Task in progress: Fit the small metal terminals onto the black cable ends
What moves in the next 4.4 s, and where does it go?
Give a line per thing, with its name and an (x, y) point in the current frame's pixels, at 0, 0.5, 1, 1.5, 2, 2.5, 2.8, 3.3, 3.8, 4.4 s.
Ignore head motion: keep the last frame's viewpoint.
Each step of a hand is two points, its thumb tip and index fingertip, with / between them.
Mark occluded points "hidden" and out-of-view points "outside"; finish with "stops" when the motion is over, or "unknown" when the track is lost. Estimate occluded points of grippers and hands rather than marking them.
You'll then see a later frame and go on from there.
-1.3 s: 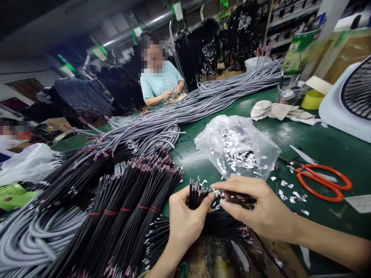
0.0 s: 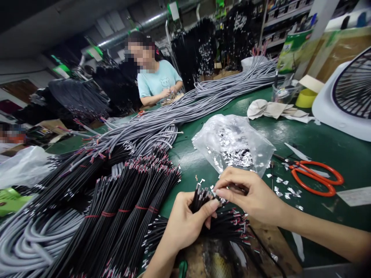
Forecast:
bunch of black cables: (200, 201) (197, 197) (200, 199) (202, 206) (194, 193) (200, 197) (199, 196) (199, 192) (200, 191) (195, 195)
small dark thread snips: (237, 188) (236, 197) (238, 193) (233, 186) (234, 186) (234, 189) (234, 188) (237, 191) (237, 189) (229, 191)
left hand: (218, 199)/(215, 217) (216, 196)/(212, 203) (218, 197)/(217, 208) (224, 209)/(218, 209) (210, 190)/(209, 194) (215, 202)/(216, 199) (215, 201)/(214, 200) (213, 194)/(211, 197) (213, 191)/(211, 204) (209, 190)/(205, 201)
right hand: (217, 191)/(215, 190) (221, 192)/(221, 199) (223, 191)/(219, 196) (225, 195)/(222, 198) (218, 189)/(220, 194) (221, 193)/(215, 196) (220, 192)/(216, 194) (231, 187)/(219, 186) (226, 187)/(211, 182) (216, 197)/(209, 179)

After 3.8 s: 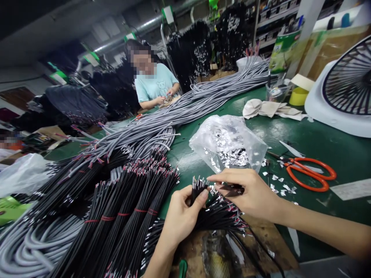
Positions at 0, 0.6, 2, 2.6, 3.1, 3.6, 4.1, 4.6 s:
bunch of black cables: (197, 192) (192, 196) (196, 202) stops
small dark thread snips: (232, 188) (225, 191) (230, 188) (233, 188) (232, 193) (225, 192) (229, 196) (230, 187)
left hand: (209, 191)/(208, 204) (206, 190)/(202, 201) (216, 200)/(210, 206) (210, 196)/(212, 195) (211, 198)/(209, 201) (209, 195)/(207, 202) (210, 197)/(205, 204) (211, 197)/(210, 208)
right hand: (221, 187)/(207, 182) (212, 197)/(205, 179) (212, 189)/(218, 198) (218, 188)/(214, 190) (218, 192)/(205, 188) (212, 197)/(204, 181) (214, 193)/(203, 193) (214, 189)/(207, 189)

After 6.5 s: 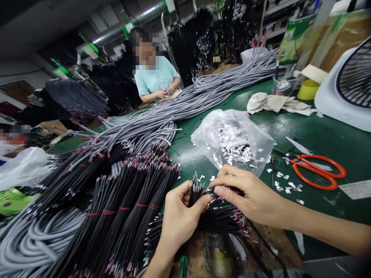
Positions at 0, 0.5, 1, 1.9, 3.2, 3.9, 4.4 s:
left hand: (212, 195)/(208, 195) (210, 193)/(202, 197) (211, 195)/(209, 203) (216, 199)/(207, 203) (209, 191)/(206, 203) (213, 196)/(211, 195) (212, 195)/(209, 197)
right hand: (217, 188)/(210, 192) (216, 193)/(202, 188) (218, 192)/(205, 192) (217, 189)/(222, 198) (217, 190)/(206, 183) (216, 191)/(205, 191) (216, 190)/(209, 196)

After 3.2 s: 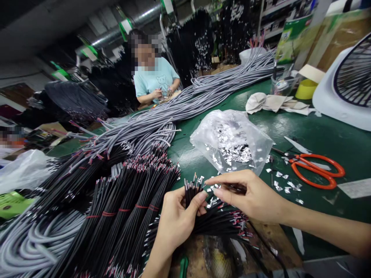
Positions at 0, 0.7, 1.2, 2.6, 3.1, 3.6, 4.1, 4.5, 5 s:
bunch of black cables: (192, 195) (196, 198) (196, 196) (194, 195) (194, 196) (196, 197) (196, 196) (200, 201) (197, 198)
small dark thread snips: (234, 188) (233, 193) (233, 193) (233, 188) (232, 186) (234, 189) (236, 190) (234, 186) (226, 178)
left hand: (208, 192)/(205, 204) (212, 197)/(211, 196) (211, 196)/(208, 198) (209, 190)/(208, 200) (208, 189)/(206, 198) (210, 191)/(208, 199) (212, 192)/(208, 199) (217, 199)/(217, 205) (214, 200)/(208, 204)
right hand: (216, 191)/(205, 184) (215, 192)/(204, 192) (215, 191)/(208, 197) (218, 190)/(205, 184) (215, 185)/(207, 181) (216, 185)/(208, 187) (216, 187)/(209, 190) (214, 189)/(218, 193) (213, 185)/(219, 194)

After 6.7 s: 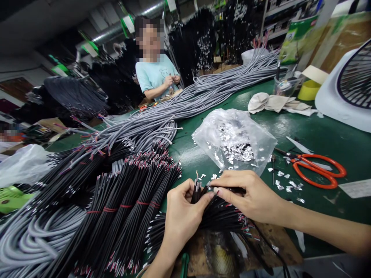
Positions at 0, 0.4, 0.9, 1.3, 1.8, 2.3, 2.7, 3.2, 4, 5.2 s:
small dark thread snips: (234, 190) (234, 185) (238, 182) (235, 184) (236, 188) (239, 184) (237, 184) (230, 189) (235, 193) (238, 187)
left hand: (212, 191)/(207, 191) (213, 191)/(214, 209) (213, 192)/(209, 195) (211, 187)/(209, 195) (212, 189)/(207, 191) (213, 187)/(212, 202) (215, 190)/(205, 197) (209, 187)/(210, 188) (217, 194)/(209, 198) (220, 197)/(213, 201)
right hand: (217, 189)/(207, 189) (217, 190)/(212, 186) (218, 183)/(223, 192) (218, 182)/(208, 172) (218, 184)/(208, 185) (218, 187)/(215, 183) (219, 185)/(226, 196) (223, 190)/(220, 190) (219, 189)/(210, 187) (217, 186)/(222, 195)

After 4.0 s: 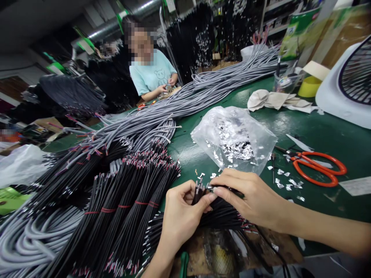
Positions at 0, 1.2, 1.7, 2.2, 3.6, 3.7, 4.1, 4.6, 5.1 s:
bunch of black cables: (198, 195) (199, 197) (201, 200) (193, 190) (196, 194) (196, 194) (198, 195) stops
small dark thread snips: (234, 192) (237, 186) (231, 192) (234, 188) (236, 184) (236, 186) (238, 189) (237, 185) (239, 186)
left hand: (216, 193)/(208, 198) (219, 196)/(212, 201) (220, 198)/(220, 202) (212, 191)/(208, 192) (211, 187)/(209, 200) (212, 188)/(209, 199) (213, 191)/(210, 202) (218, 195)/(224, 208) (219, 195)/(218, 207)
right hand: (218, 188)/(209, 187) (216, 185)/(221, 194) (223, 192)/(216, 193) (223, 188)/(218, 191) (219, 185)/(207, 173) (219, 184)/(207, 178) (219, 186)/(207, 186) (218, 186)/(214, 185) (218, 187)/(211, 186)

